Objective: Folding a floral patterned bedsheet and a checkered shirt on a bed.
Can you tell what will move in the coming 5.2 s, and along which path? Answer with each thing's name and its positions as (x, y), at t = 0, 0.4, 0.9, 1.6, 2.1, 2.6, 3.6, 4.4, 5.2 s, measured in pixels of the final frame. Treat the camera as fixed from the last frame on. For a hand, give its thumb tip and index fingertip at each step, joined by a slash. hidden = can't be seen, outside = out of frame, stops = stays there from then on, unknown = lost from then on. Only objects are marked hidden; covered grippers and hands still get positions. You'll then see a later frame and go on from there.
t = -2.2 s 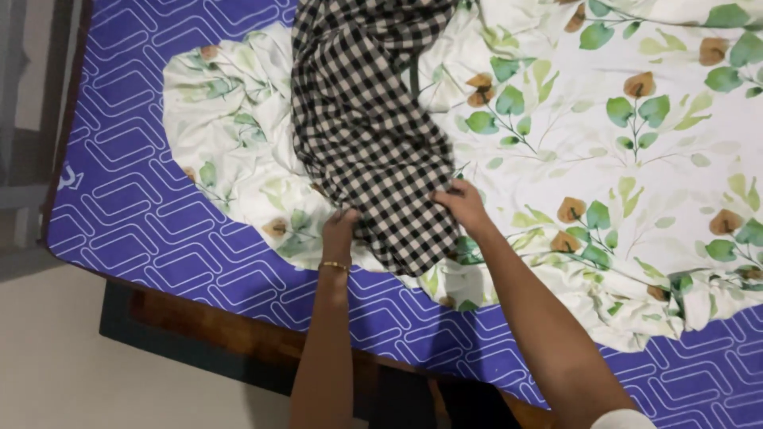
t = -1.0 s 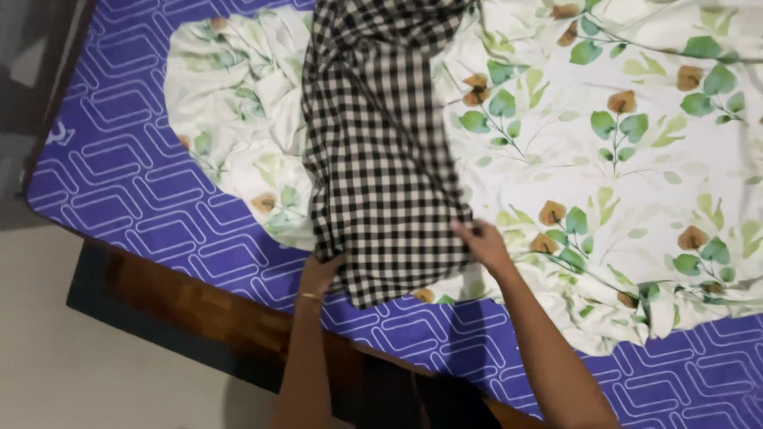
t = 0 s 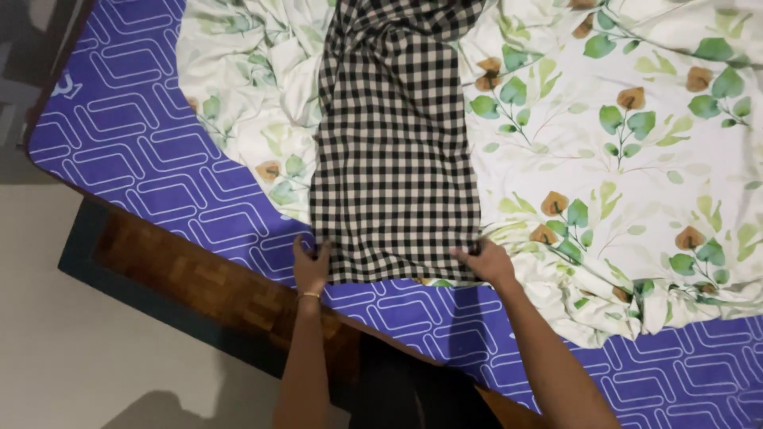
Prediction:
black and white checkered shirt: (393, 137) (418, 138) (419, 131) (437, 141) (455, 146) (424, 146) (402, 145) (429, 131) (416, 118)
left hand: (327, 243)/(306, 240) (352, 258)/(337, 259) (369, 186)/(335, 174) (393, 161)/(351, 138) (422, 136)/(403, 119) (351, 170)/(347, 170) (315, 135)/(311, 133) (436, 88)/(415, 53) (354, 44)/(332, 31)
right hand: (457, 249)/(475, 241) (494, 265)/(506, 268) (480, 163)/(499, 152) (491, 220)/(496, 219) (501, 141)/(506, 136) (462, 140)/(473, 147) (518, 63)/(532, 68) outside/(527, 16) outside

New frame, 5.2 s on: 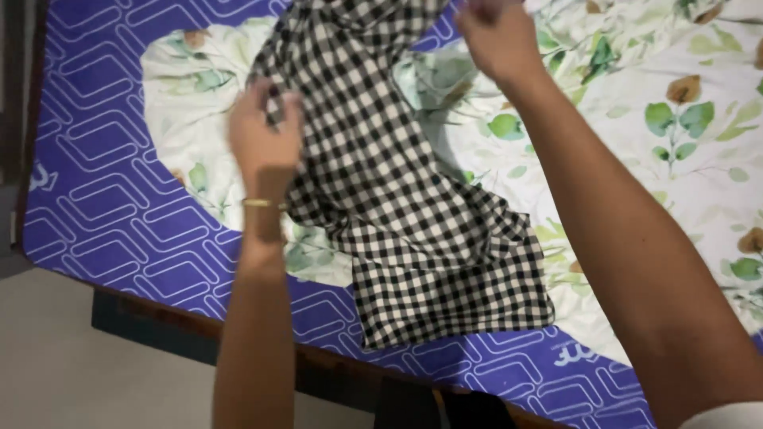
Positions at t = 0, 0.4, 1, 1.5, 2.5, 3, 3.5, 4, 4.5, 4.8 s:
black and white checkered shirt: (376, 167) (377, 172) (366, 151) (388, 181) (362, 184) (363, 178) (410, 175) (396, 140) (390, 139) (346, 160)
left hand: (293, 100)/(268, 86) (370, 114)/(355, 111) (378, 181)/(373, 189) (422, 288)/(410, 293) (198, 22)/outside (429, 254)/(440, 235) (350, 108)/(343, 107) (552, 281)/(509, 222) (399, 192)/(397, 200) (253, 189)/(251, 195)
right hand: (458, 14)/(470, 22) (408, 138)/(403, 133) (397, 292)/(393, 287) (431, 176)/(440, 170) (494, 241)/(488, 206) (487, 245)/(492, 240) (582, 218)/(584, 212) (536, 166)/(537, 146) (513, 143)/(503, 137) (494, 178)/(491, 164)

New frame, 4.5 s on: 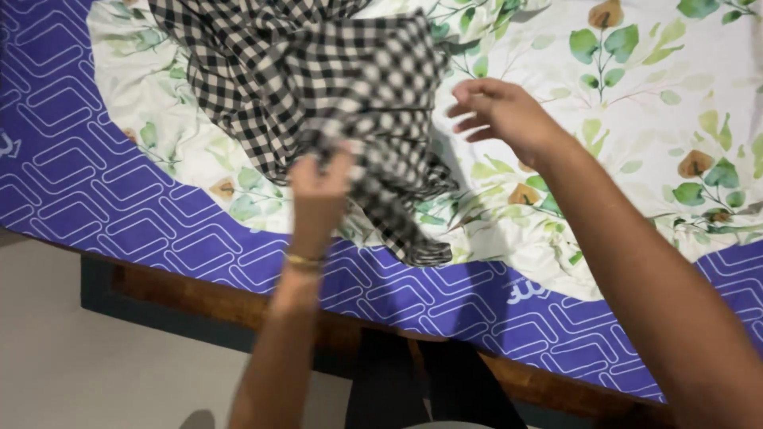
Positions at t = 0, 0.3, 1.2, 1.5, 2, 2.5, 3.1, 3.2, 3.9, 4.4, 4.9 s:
black and white checkered shirt: (334, 101) (299, 128) (274, 135) (289, 103) (359, 135) (364, 221) (296, 181) (284, 181) (280, 126) (298, 96) (315, 95)
left hand: (349, 154)/(349, 161) (210, 157)/(210, 165) (345, 71)/(309, 38) (355, 104)/(348, 103) outside unknown
right hand: (456, 98)/(450, 95) (456, 142)/(454, 130) (357, 256)/(331, 241) (437, 180)/(429, 166) (443, 159)/(474, 77) (522, 315)/(540, 294) (388, 269)/(383, 242) (396, 255)/(389, 229) (421, 186)/(418, 172) (411, 130)/(409, 124) (443, 64)/(454, 64)

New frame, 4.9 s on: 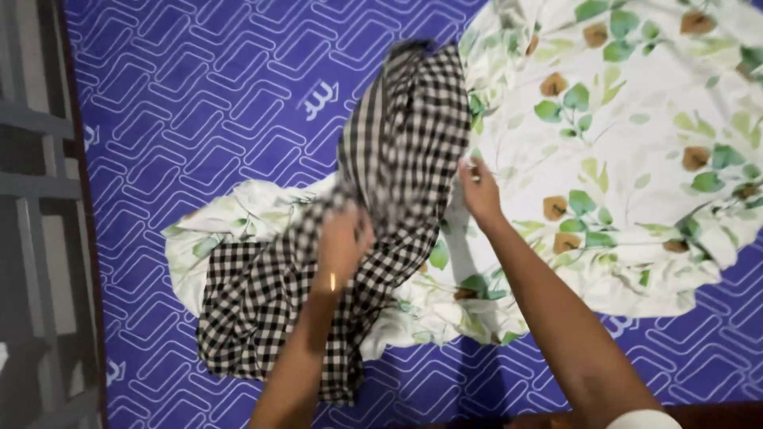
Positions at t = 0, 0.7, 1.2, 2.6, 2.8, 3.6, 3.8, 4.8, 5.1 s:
black and white checkered shirt: (364, 226) (363, 245) (359, 237) (359, 249) (359, 252) (336, 285) (338, 293) (324, 303) (340, 297)
left hand: (365, 223)/(360, 223) (339, 200)/(324, 202) (323, 158)/(308, 153) (380, 213)/(356, 207) (379, 225)/(363, 212) (398, 235)/(386, 216) (411, 244)/(401, 227) (434, 277)/(438, 246) (434, 234)/(444, 167)
right hand: (460, 166)/(469, 163) (457, 216)/(466, 218) (483, 203)/(497, 202) (409, 238)/(416, 242) (456, 161)/(444, 170) (437, 222)/(430, 213) (435, 232)/(429, 221) (452, 240)/(454, 226) (514, 239)/(503, 215)

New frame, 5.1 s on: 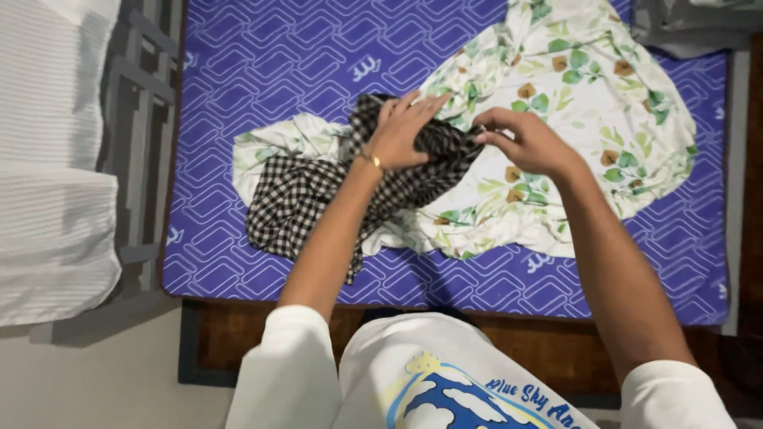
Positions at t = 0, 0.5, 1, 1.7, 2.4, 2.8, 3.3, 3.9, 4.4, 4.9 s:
black and white checkered shirt: (352, 185) (393, 156) (397, 136) (365, 159) (356, 143) (347, 132) (370, 146) (328, 168) (336, 156) (372, 150)
left hand: (427, 156)/(440, 102) (376, 114)/(377, 108) (402, 46)/(391, 27) (438, 63)/(421, 49) (378, 40)/(374, 39) (377, 58)/(374, 52) (416, 51)/(415, 43) (435, 153)/(443, 128) (421, 140)/(435, 121) (386, 131)/(393, 114)
right hand: (478, 139)/(473, 124) (582, 90)/(587, 68) (545, 75)/(554, 70) (423, 42)/(434, 48) (406, 132)/(417, 121) (434, 117)/(442, 110) (428, 54)/(449, 21) (442, 137)/(443, 121) (476, 136)/(460, 128) (570, 109)/(551, 89)

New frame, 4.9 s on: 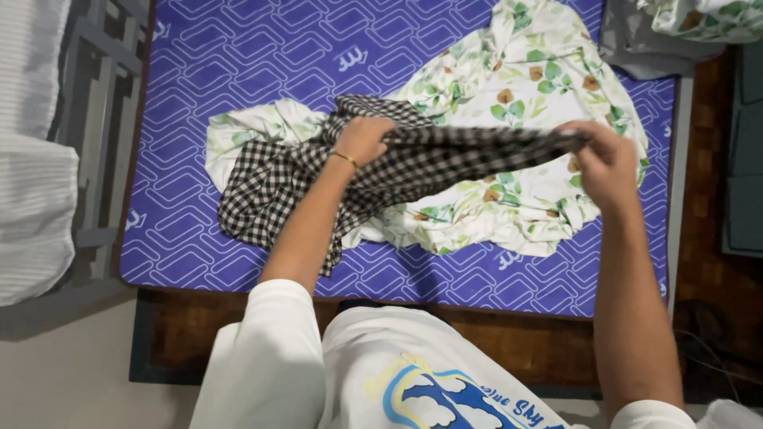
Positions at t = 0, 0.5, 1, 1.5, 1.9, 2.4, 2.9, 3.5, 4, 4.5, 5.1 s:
black and white checkered shirt: (370, 167) (379, 167) (391, 174) (415, 182) (425, 188) (426, 188) (431, 188) (404, 170) (396, 133) (396, 135) (401, 141)
left hand: (383, 146)/(392, 129) (387, 187)/(383, 187) (341, 167)/(337, 174) (321, 150)/(327, 148) (316, 176)/(313, 175) (284, 156)/(268, 173) (264, 145)/(268, 149) (221, 59)/(224, 53) unknown
right hand: (574, 151)/(558, 130) (577, 141)/(580, 127) (617, 165)/(625, 149) (696, 170)/(718, 153) (732, 173)/(740, 165) (728, 165)/(727, 170) (735, 176)/(738, 167) (659, 141)/(657, 136) (616, 116)/(614, 113) (651, 140)/(653, 137) (644, 147)/(645, 144)

